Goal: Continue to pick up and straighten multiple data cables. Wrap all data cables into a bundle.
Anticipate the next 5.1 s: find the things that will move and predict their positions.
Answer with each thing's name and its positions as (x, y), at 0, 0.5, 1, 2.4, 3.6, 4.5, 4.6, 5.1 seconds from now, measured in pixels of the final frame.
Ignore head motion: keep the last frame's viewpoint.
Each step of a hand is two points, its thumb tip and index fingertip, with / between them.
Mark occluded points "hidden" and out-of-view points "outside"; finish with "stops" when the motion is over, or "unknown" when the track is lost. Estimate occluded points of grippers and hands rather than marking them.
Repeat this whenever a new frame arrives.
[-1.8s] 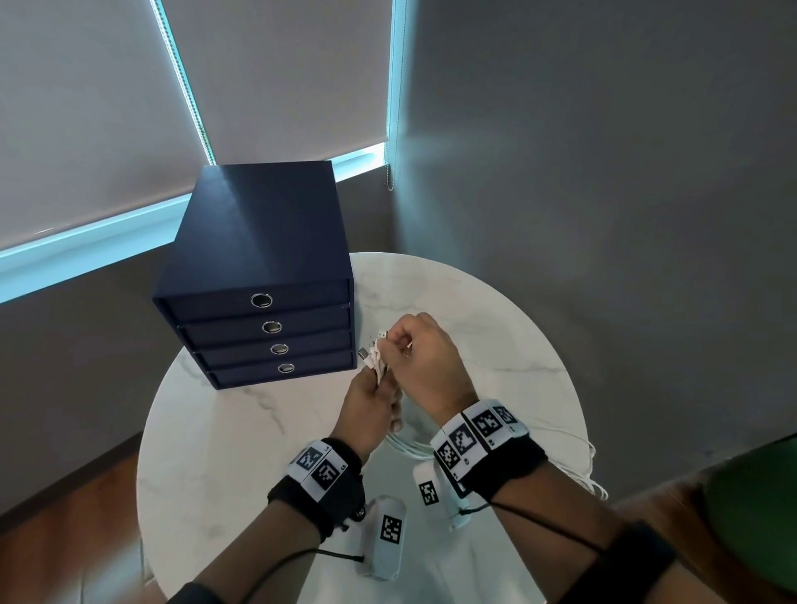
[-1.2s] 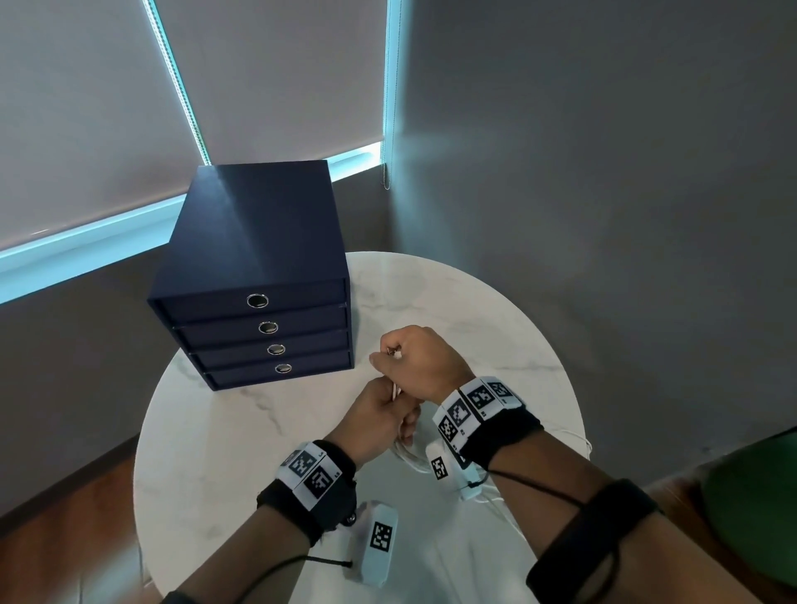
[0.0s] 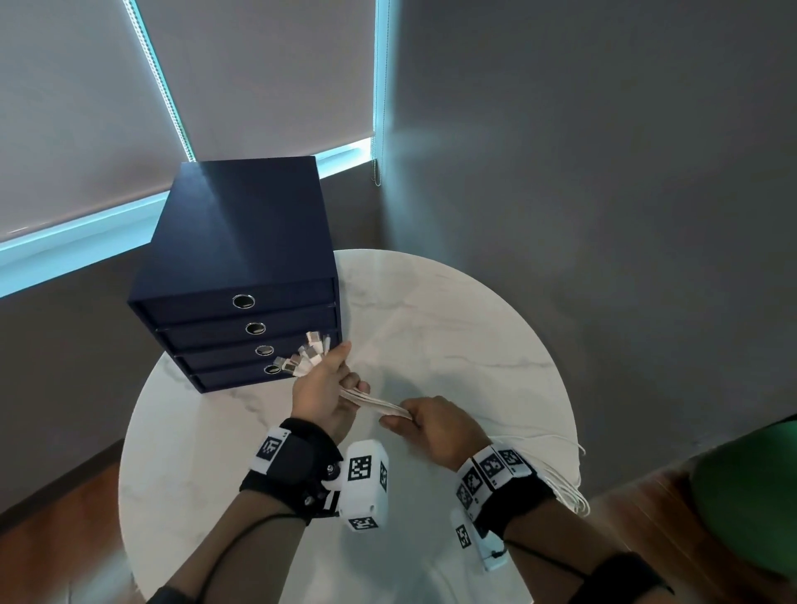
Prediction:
bundle of white data cables: (374, 403) (379, 403) (415, 403) (396, 367) (423, 344) (424, 344) (418, 338) (417, 327)
left hand: (351, 348)/(341, 357) (342, 351)/(344, 363) (450, 433)/(440, 391) (387, 264)/(382, 329) (464, 365)/(448, 397) (414, 308)/(411, 346) (410, 304)/(400, 341) (400, 286)/(387, 334)
right hand: (382, 418)/(410, 435) (416, 410)/(427, 414) (425, 419)/(434, 423) (372, 400)/(387, 427) (418, 327)/(409, 364) (418, 320)/(413, 345) (418, 324)/(422, 352) (416, 379)/(412, 387)

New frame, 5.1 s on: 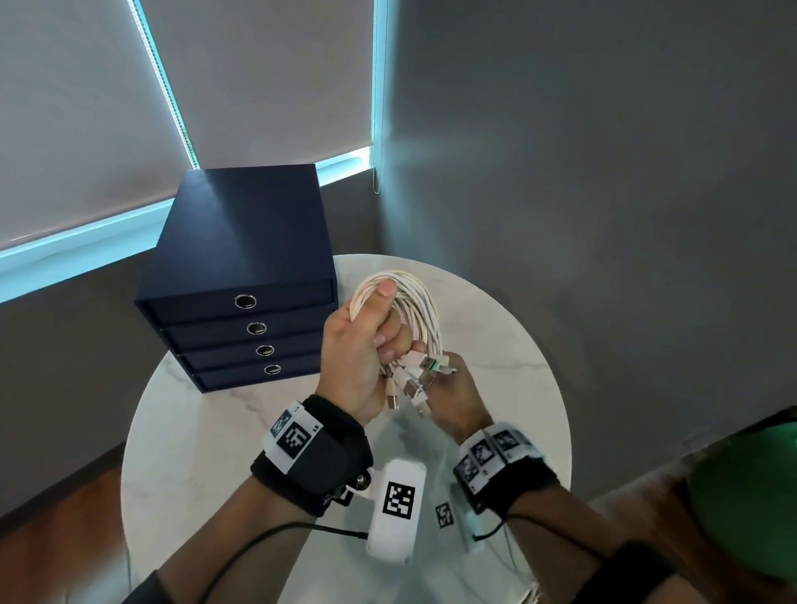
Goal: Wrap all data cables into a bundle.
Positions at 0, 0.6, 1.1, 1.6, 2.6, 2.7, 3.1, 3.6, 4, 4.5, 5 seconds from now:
bundle of white data cables: (411, 324) (371, 324) (391, 334) (391, 339) (429, 358) (428, 353) (415, 345) (415, 372) (419, 359) (417, 349) (406, 333)
left hand: (394, 283)/(382, 327) (399, 314)/(381, 312) (420, 356)/(402, 338) (428, 386)/(402, 357) (433, 388)/(427, 379) (440, 379)/(432, 374) (421, 354)/(426, 366) (432, 367)/(432, 378) (431, 341)/(427, 368) (422, 320)/(404, 350) (410, 308)/(414, 318)
right hand: (411, 376)/(407, 383) (372, 404)/(390, 424) (396, 413)/(397, 421) (405, 408)/(405, 416) (457, 349)/(473, 354) (463, 340)/(468, 346) (437, 334)/(448, 339) (424, 351)/(421, 343) (427, 342)/(411, 350) (425, 340)/(406, 358) (401, 381)/(402, 390)

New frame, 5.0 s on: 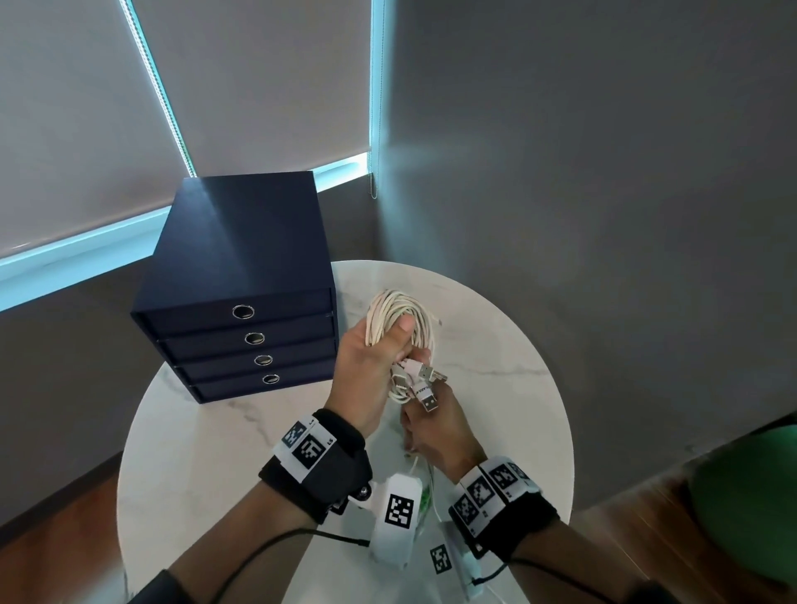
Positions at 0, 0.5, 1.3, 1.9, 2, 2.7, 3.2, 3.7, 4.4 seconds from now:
bundle of white data cables: (406, 344) (374, 341) (369, 337) (362, 335) (362, 335) (350, 320) (419, 355) (410, 359) (405, 346)
left hand: (410, 319)/(414, 329) (369, 309)/(375, 313) (358, 300)/(363, 307) (350, 298)/(355, 309) (349, 296)/(354, 310) (345, 288)/(347, 301) (429, 335)/(432, 346) (421, 341)/(423, 351) (407, 318)/(386, 337)
right hand: (402, 392)/(403, 401) (394, 433)/(387, 427) (422, 399)/(405, 438) (438, 404)/(416, 420) (434, 403)/(421, 417) (450, 413)/(436, 420) (428, 275)/(423, 233) (409, 323)/(394, 336) (435, 350)/(443, 363)

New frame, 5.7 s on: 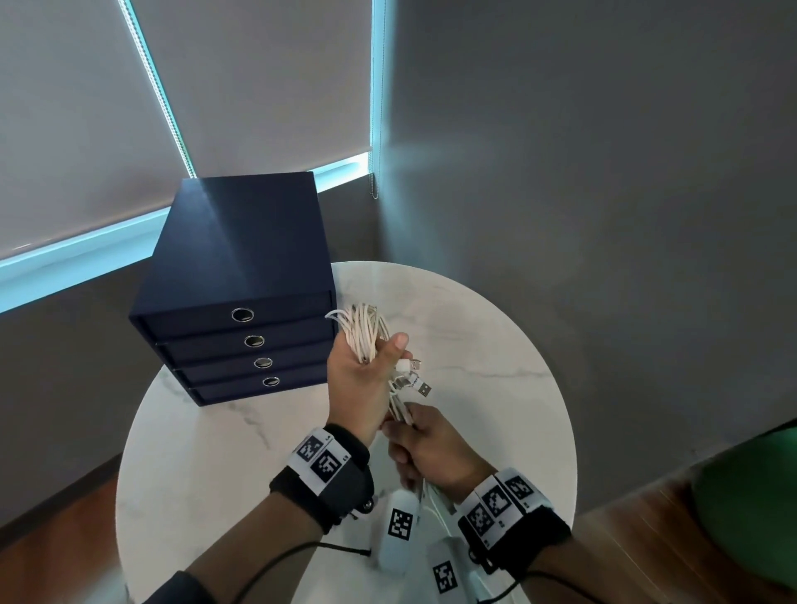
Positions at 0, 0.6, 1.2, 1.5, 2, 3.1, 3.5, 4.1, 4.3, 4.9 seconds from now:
bundle of white data cables: (371, 345) (386, 357) (389, 371) (390, 369) (409, 396) (349, 321) (338, 325) (410, 384) (403, 367) (367, 340)
left hand: (399, 334)/(383, 340) (430, 378)/(390, 352) (424, 477)/(392, 389) (406, 426)/(394, 389) (426, 411)/(425, 398) (367, 308)/(367, 316) (375, 319)/(368, 327) (428, 386)/(429, 380) (411, 363)/(402, 384) (378, 335)/(374, 353)
right hand: (389, 425)/(386, 436) (402, 438)/(400, 441) (409, 436)/(405, 442) (407, 437)/(405, 437) (411, 369)/(425, 373) (394, 390)/(390, 415) (374, 416)/(383, 441) (420, 326)/(425, 326) (427, 314)/(424, 326) (403, 397)/(391, 415)

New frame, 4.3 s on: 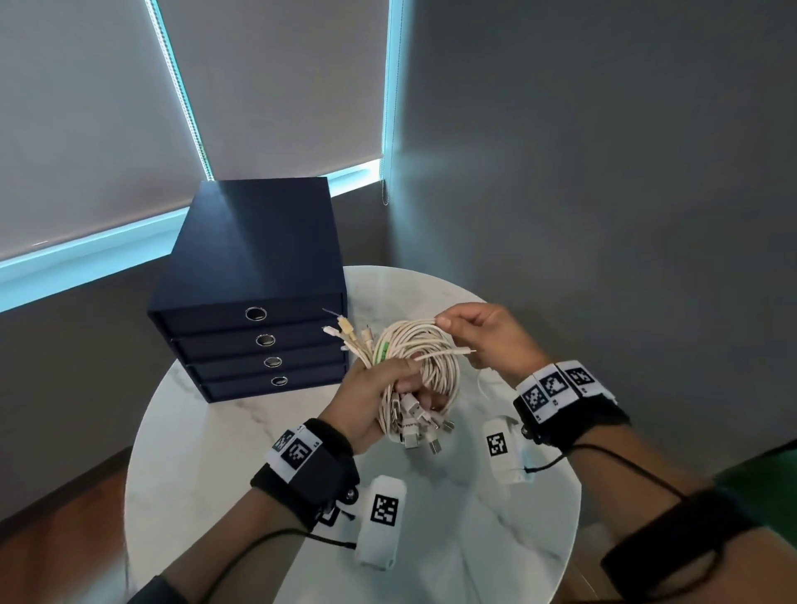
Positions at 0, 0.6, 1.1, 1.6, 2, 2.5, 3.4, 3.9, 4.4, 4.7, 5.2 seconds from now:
bundle of white data cables: (412, 370) (377, 342) (383, 363) (418, 368) (393, 334) (394, 340) (382, 361) (390, 385) (400, 411) (406, 453) (392, 411)
left hand: (420, 366)/(411, 386) (389, 338)/(384, 354) (405, 350)/(407, 366) (423, 367)/(418, 376) (401, 329)/(393, 355) (404, 346)/(409, 336) (403, 372)/(402, 364) (403, 404)/(404, 396) (401, 425)/(403, 410) (395, 450)/(396, 430) (374, 412)/(378, 397)
right hand: (437, 319)/(433, 330) (410, 400)/(398, 417) (405, 385)/(413, 401) (434, 313)/(428, 324) (429, 360)/(411, 345) (414, 341)/(397, 344) (413, 367)/(400, 357) (417, 353)/(429, 329) (397, 396)/(401, 399) (390, 429)/(393, 429) (411, 408)/(405, 397)

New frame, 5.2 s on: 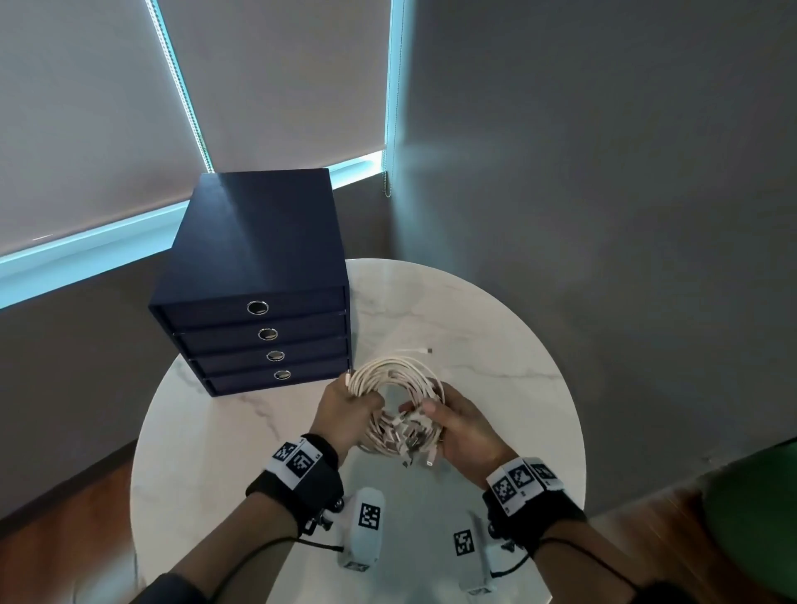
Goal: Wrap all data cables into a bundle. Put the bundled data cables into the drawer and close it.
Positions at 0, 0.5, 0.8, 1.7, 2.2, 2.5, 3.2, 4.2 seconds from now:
bundle of white data cables: (396, 405) (394, 384) (372, 389) (260, 462) (227, 483) (220, 479) (203, 481) (284, 407)
navy blue drawer with ring pull: (281, 375) (281, 375) (281, 375) (281, 375) (281, 375) (281, 375) (280, 378) (281, 418)
left hand: (377, 406)/(381, 391) (382, 389)/(376, 376) (350, 394)/(347, 382) (236, 466)/(230, 459) (204, 486)/(198, 485) (199, 482)/(191, 480) (184, 487)/(175, 484) (270, 404)/(259, 397)
right hand: (414, 402)/(409, 391) (412, 388)/(406, 380) (369, 409)/(385, 381) (251, 456)/(266, 458) (274, 431)/(283, 443) (287, 389)/(279, 393) (271, 378)/(269, 383) (291, 467)/(284, 477)

